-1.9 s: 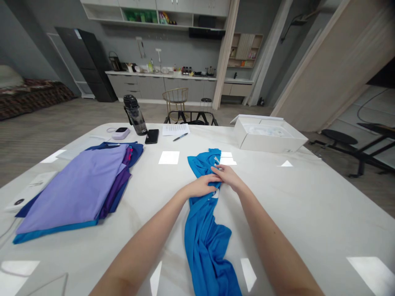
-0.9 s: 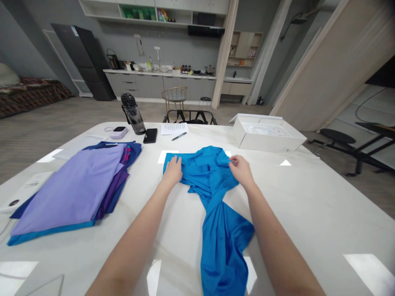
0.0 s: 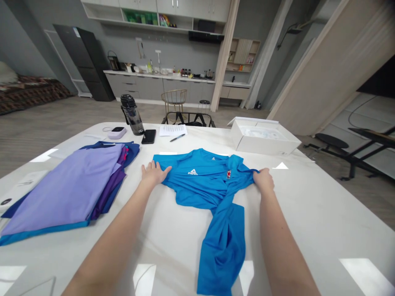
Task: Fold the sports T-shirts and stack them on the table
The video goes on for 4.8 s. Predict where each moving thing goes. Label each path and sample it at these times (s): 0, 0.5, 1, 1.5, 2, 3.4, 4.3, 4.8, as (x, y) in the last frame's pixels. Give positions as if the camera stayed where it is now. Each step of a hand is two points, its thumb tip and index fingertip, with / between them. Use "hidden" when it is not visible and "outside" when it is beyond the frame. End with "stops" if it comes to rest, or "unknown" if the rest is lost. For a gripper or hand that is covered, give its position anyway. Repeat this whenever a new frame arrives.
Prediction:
bright blue sports T-shirt: (216, 197) (215, 195) (201, 186) (202, 184) (202, 182) (199, 184) (198, 195) (201, 194)
left hand: (171, 167)/(160, 161) (165, 156)/(162, 158) (142, 152)/(140, 152) (157, 151)/(156, 149) (176, 142)/(175, 143) (197, 196)/(198, 182) (233, 274)/(215, 225) (225, 259)/(225, 243)
right hand: (255, 171)/(260, 170) (240, 170)/(242, 162) (248, 157)/(249, 158) (246, 156)/(250, 151) (224, 147)/(224, 146) (214, 217)/(207, 207) (229, 244)/(223, 237) (236, 262)/(228, 246)

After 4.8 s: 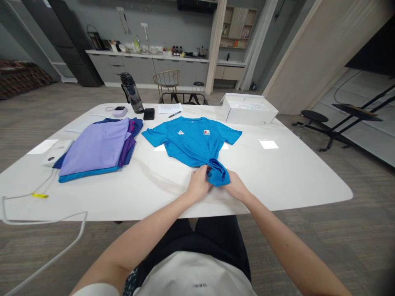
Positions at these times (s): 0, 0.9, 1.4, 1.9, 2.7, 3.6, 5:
bright blue sports T-shirt: (196, 144) (196, 149) (196, 151) (194, 161) (195, 164) (196, 170) (196, 161)
left hand: (212, 180)/(212, 171) (182, 176)/(193, 173) (185, 187)/(195, 180) (161, 198)/(170, 191) (166, 191)/(165, 186) (185, 143)/(180, 136) (172, 127)/(169, 124)
right hand: (219, 179)/(214, 173) (225, 189)/(223, 191) (210, 198)/(209, 196) (249, 196)/(251, 194) (232, 190)/(237, 190) (208, 143)/(210, 140) (224, 128)/(230, 126)

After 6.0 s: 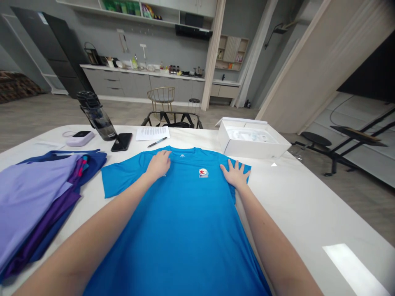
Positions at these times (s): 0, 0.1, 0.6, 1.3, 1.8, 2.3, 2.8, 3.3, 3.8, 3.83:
bright blue sports T-shirt: (180, 215) (180, 215) (182, 213) (187, 211) (162, 216) (161, 219) (163, 217) (155, 213) (163, 217) (163, 218)
left hand: (170, 158)/(172, 151) (187, 156)/(190, 151) (200, 150)/(200, 148) (193, 149)/(194, 147) (180, 144)/(182, 141) (169, 172)/(163, 173) (163, 179)/(158, 179) (165, 147)/(164, 149) (174, 173)/(174, 163) (174, 174)/(174, 164)
right hand: (222, 164)/(230, 160) (222, 164)/(230, 160) (245, 166)/(248, 164) (224, 159)/(230, 162) (148, 180)/(156, 175) (180, 156)/(175, 151) (184, 152)/(184, 152) (203, 140)/(202, 141) (192, 154)/(195, 147) (191, 155)/(194, 148)

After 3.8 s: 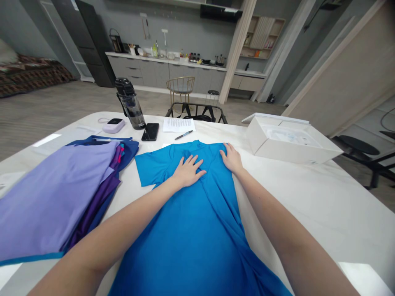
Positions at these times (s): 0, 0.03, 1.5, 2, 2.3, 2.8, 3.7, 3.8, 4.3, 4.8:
bright blue sports T-shirt: (193, 212) (193, 213) (191, 254) (192, 257) (188, 274) (185, 278) (184, 253) (186, 254) (185, 242) (187, 240)
left hand: (205, 169)/(203, 159) (205, 171)/(203, 160) (224, 259)/(230, 237) (227, 256)/(231, 240) (231, 270)/(233, 257) (210, 279)/(218, 276) outside outside unknown
right hand: (221, 151)/(223, 144) (221, 152)/(223, 145) (236, 251)/(236, 237) outside outside outside outside outside (231, 265)/(227, 240) (199, 177)/(199, 173)

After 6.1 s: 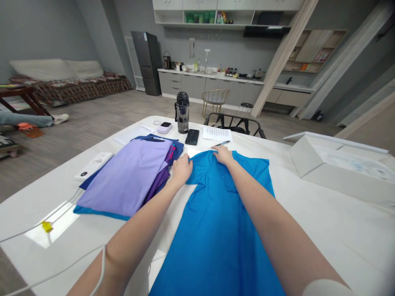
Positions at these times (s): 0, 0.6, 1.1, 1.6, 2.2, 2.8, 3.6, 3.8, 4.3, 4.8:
bright blue sports T-shirt: (219, 218) (232, 224) (231, 223) (233, 225) (239, 230) (238, 243) (241, 270) (241, 269) (251, 283) (255, 285)
left hand: (191, 161)/(190, 160) (256, 158)/(247, 154) (232, 159)/(231, 155) (228, 154)/(227, 153) (244, 159)/(245, 154) (252, 192)/(250, 179) (249, 199)/(250, 188) (240, 214)/(243, 202) (221, 257)/(220, 246) (184, 283)/(183, 280)
right hand: (214, 153)/(212, 149) (240, 152)/(238, 149) (247, 174)/(252, 173) (254, 171)/(254, 172) (265, 166)/(269, 162) (257, 189)/(258, 179) (261, 234)/(262, 213) unknown

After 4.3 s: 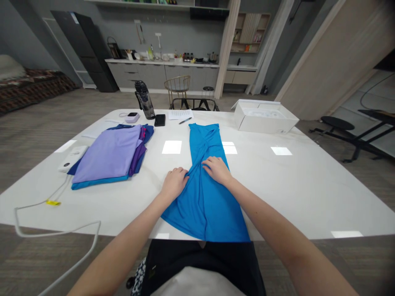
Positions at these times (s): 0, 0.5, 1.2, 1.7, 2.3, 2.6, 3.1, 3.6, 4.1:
bright blue sports T-shirt: (207, 183) (206, 180) (212, 179) (212, 180) (211, 184) (211, 184) (212, 182) (211, 180) (208, 159)
left hand: (188, 177)/(189, 174) (169, 192)/(168, 194) (213, 228)/(217, 216) (204, 229)/(204, 221) (192, 237)/(200, 233) (194, 246)/(205, 244) (183, 221)/(196, 231) (197, 218)/(199, 218) (198, 165)/(195, 162)
right hand: (203, 166)/(202, 163) (185, 179)/(183, 179) (218, 194)/(212, 188) (216, 220)/(211, 219) (226, 237)/(222, 236) (222, 245)/(220, 242) (245, 225)/(239, 227) (242, 221)/(240, 220) (222, 164)/(228, 169)

